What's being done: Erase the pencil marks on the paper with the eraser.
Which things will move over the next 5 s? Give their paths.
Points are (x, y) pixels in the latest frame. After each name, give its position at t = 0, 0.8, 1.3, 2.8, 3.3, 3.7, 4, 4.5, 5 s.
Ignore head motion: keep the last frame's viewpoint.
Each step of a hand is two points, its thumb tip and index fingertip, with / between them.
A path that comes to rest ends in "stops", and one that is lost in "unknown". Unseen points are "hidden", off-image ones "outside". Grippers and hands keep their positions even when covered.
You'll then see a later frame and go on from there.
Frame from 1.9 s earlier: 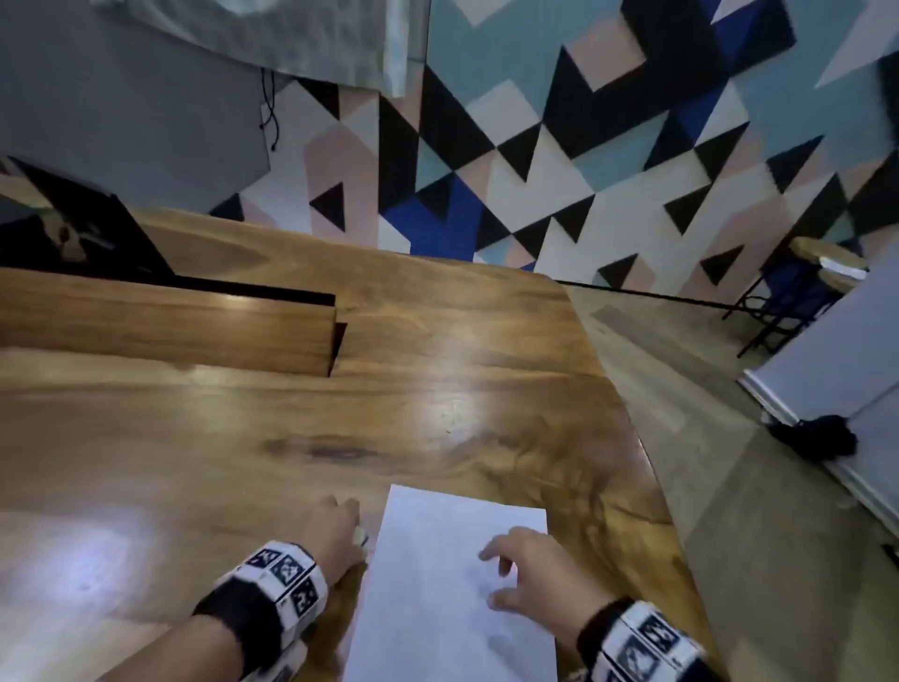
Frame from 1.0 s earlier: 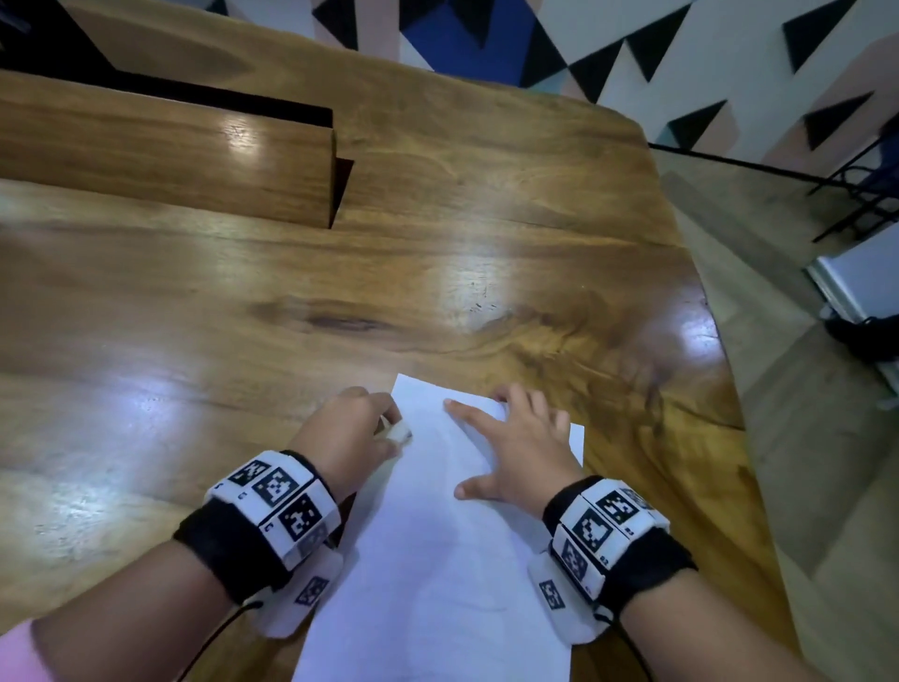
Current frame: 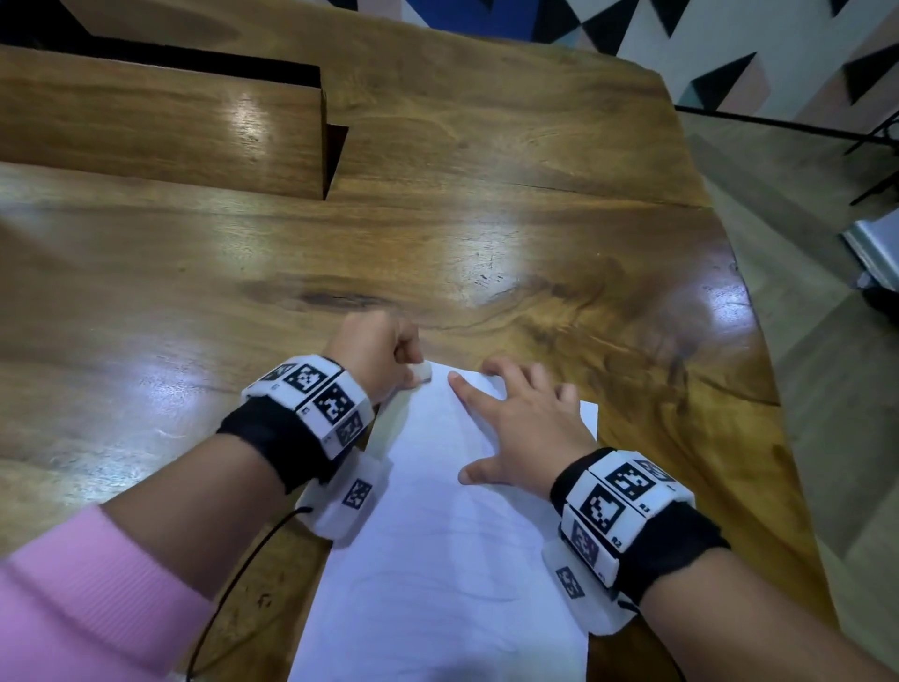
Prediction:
small white eraser: (420, 373) (420, 376) (421, 381) (408, 419) (415, 394) (416, 388) (406, 409) (409, 383) (393, 456)
left hand: (423, 382)/(420, 371) (417, 379)/(416, 370) (423, 385)/(416, 374) (417, 421)/(405, 417) (416, 396)/(411, 388) (420, 389)/(413, 383) (412, 416)/(404, 409) (415, 382)/(405, 378) (400, 458)/(384, 456)
right hand: (451, 471)/(449, 368) (452, 485)/(450, 375) (449, 481)/(451, 368) (454, 497)/(433, 369) (453, 485)/(430, 373) (461, 473)/(421, 368) stops

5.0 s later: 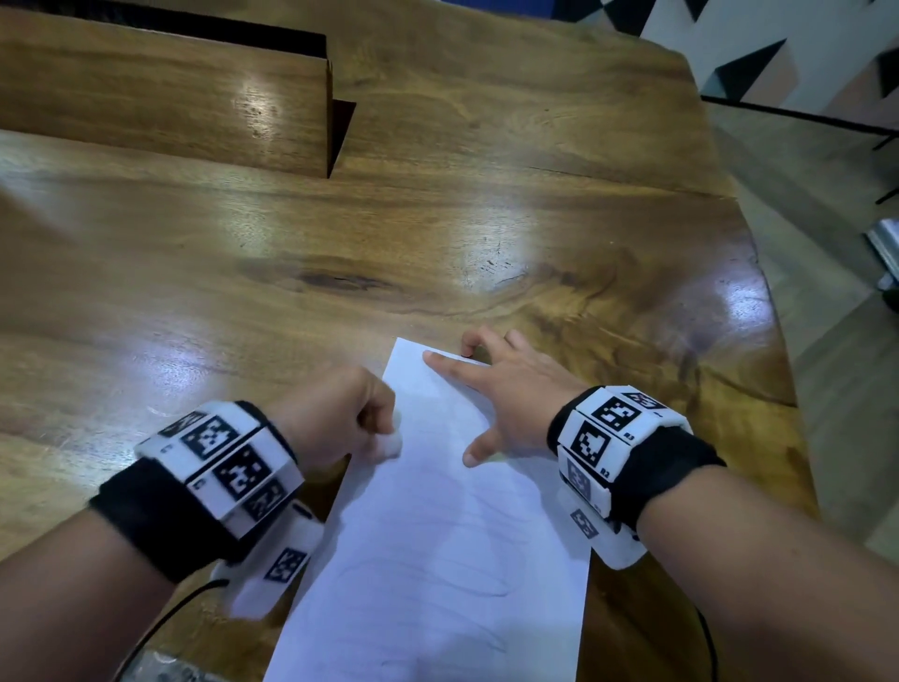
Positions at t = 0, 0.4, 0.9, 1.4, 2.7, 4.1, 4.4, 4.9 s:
small white eraser: (389, 443) (404, 451) (411, 422) (428, 383) (426, 441) (412, 397) (399, 412) (372, 467)
left hand: (397, 446)/(380, 443) (409, 450)/(399, 455) (415, 417)/(406, 418) (438, 382)/(427, 381) (437, 439)/(420, 442) (418, 389)/(411, 393) (405, 412)/(396, 412) (364, 458)/(361, 472)

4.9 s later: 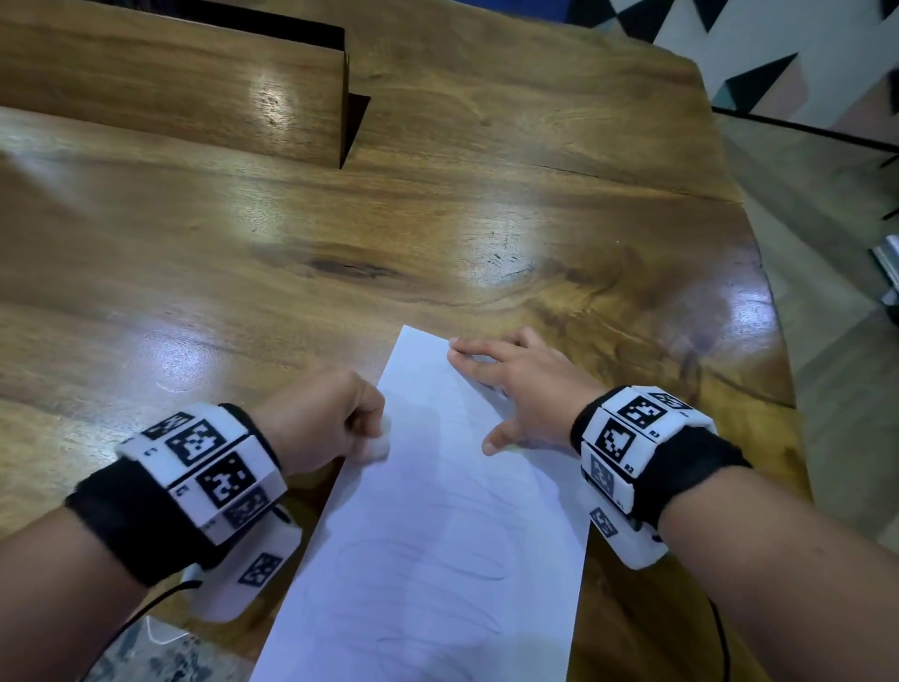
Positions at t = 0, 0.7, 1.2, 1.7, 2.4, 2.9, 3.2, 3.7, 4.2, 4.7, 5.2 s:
small white eraser: (375, 447) (426, 418) (424, 465) (422, 467) (436, 399) (440, 347) (438, 346) (436, 371) (447, 394) (444, 390) (460, 355)
left hand: (367, 440)/(365, 451) (439, 418)/(420, 415) (428, 462)/(411, 470) (430, 460)/(420, 459) (442, 402)/(432, 400) (446, 348)/(437, 346) (448, 346)/(436, 345) (442, 373)/(434, 370) (451, 391)/(445, 392) (453, 391)/(444, 381) (466, 356)/(459, 349)
right hand: (477, 446)/(442, 347) (477, 447)/(442, 347) (476, 446)/(443, 347) (478, 447)/(443, 349) (476, 451)/(446, 346) (476, 449)/(445, 345) (477, 449)/(444, 347) (477, 450)/(445, 348) (476, 451)/(446, 347) (503, 449)/(471, 356) (504, 449)/(471, 354)

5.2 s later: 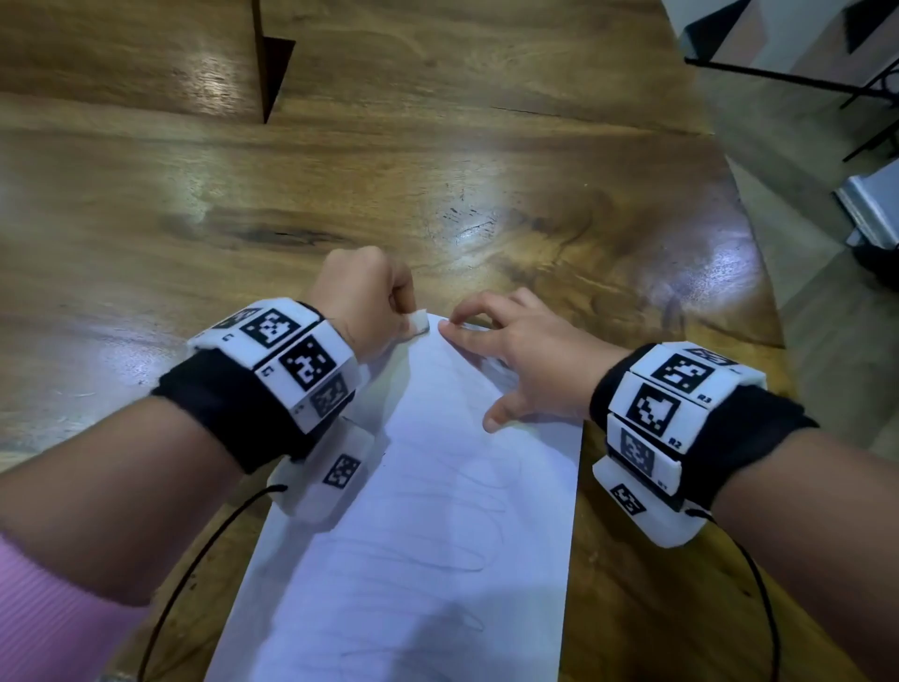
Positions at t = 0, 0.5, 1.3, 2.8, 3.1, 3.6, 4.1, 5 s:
small white eraser: (416, 322) (416, 382) (433, 327) (411, 425) (427, 424) (414, 402) (441, 369) (442, 453)
left hand: (424, 323)/(415, 316) (427, 383)/(417, 377) (437, 323)/(430, 321) (418, 423)/(403, 421) (432, 427)/(411, 430) (427, 397)/(410, 398) (449, 361)/(442, 366) (436, 443)/(427, 449)

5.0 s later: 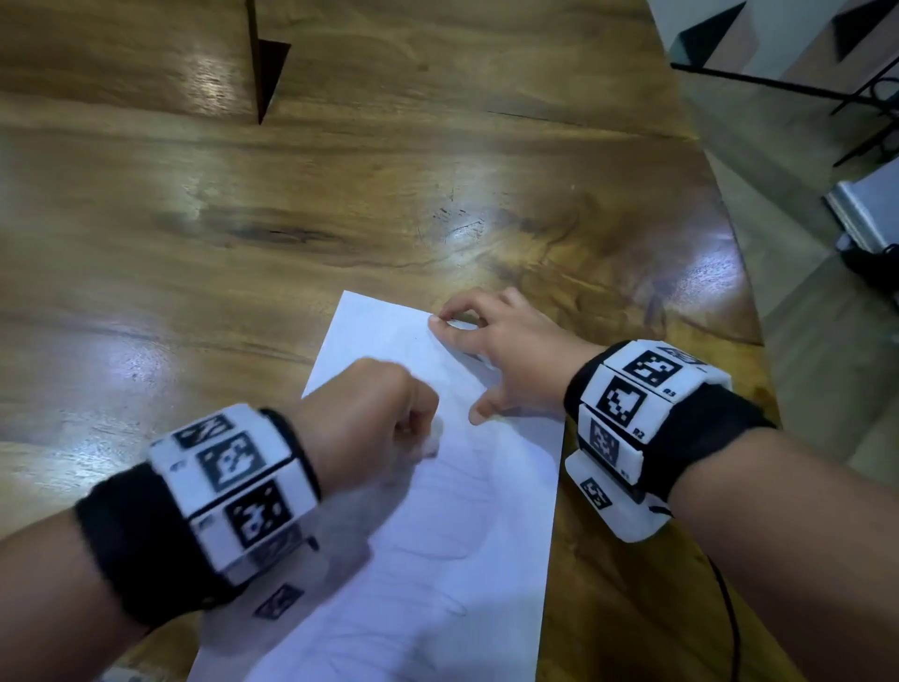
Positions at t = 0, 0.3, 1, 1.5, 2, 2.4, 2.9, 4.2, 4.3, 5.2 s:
small white eraser: (428, 443) (426, 443) (440, 330) (443, 338) (451, 356) (447, 349) (463, 352) (452, 319) (449, 340) (457, 398)
left hand: (423, 434)/(413, 439) (419, 437)/(406, 450) (446, 332)/(439, 330) (451, 338)/(443, 336) (456, 356)/(449, 354) (454, 353)/(446, 345) (459, 352)/(458, 348) (455, 324)/(451, 313) (452, 346)/(447, 336) (456, 399)/(452, 392)
right hand: (462, 414)/(421, 317) (477, 431)/(465, 327) (476, 448)/(468, 330) (476, 449)/(467, 331) (476, 449)/(467, 331) (476, 449)/(467, 331) (477, 450)/(467, 332) (477, 452)/(465, 324) (477, 451)/(465, 323) (479, 450)/(473, 324)

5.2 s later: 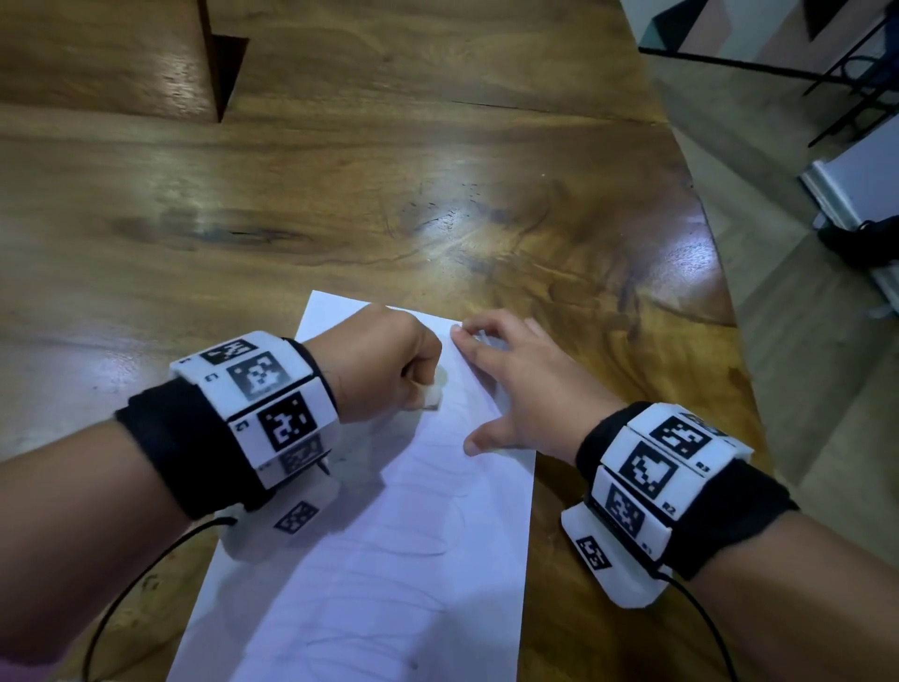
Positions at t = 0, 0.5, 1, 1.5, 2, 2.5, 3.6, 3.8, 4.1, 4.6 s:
small white eraser: (430, 395) (443, 358) (452, 359) (458, 352) (438, 455) (438, 396) (459, 379) (454, 449) (468, 416) (452, 474)
left hand: (430, 396)/(423, 390) (443, 362)/(440, 351) (452, 363)/(451, 356) (461, 351)/(457, 347) (450, 450)/(428, 440) (431, 398)/(429, 395) (458, 372)/(458, 370) (455, 443)/(436, 448) (465, 401)/(459, 412) (451, 470)/(432, 479)
right hand: (455, 446)/(445, 319) (462, 450)/(461, 330) (462, 451)/(461, 329) (464, 449)/(462, 331) (466, 450)/(462, 333) (464, 458)/(461, 332) (464, 457)/(461, 330) (464, 455)/(461, 331) (463, 456)/(460, 335) (468, 467)/(465, 330)

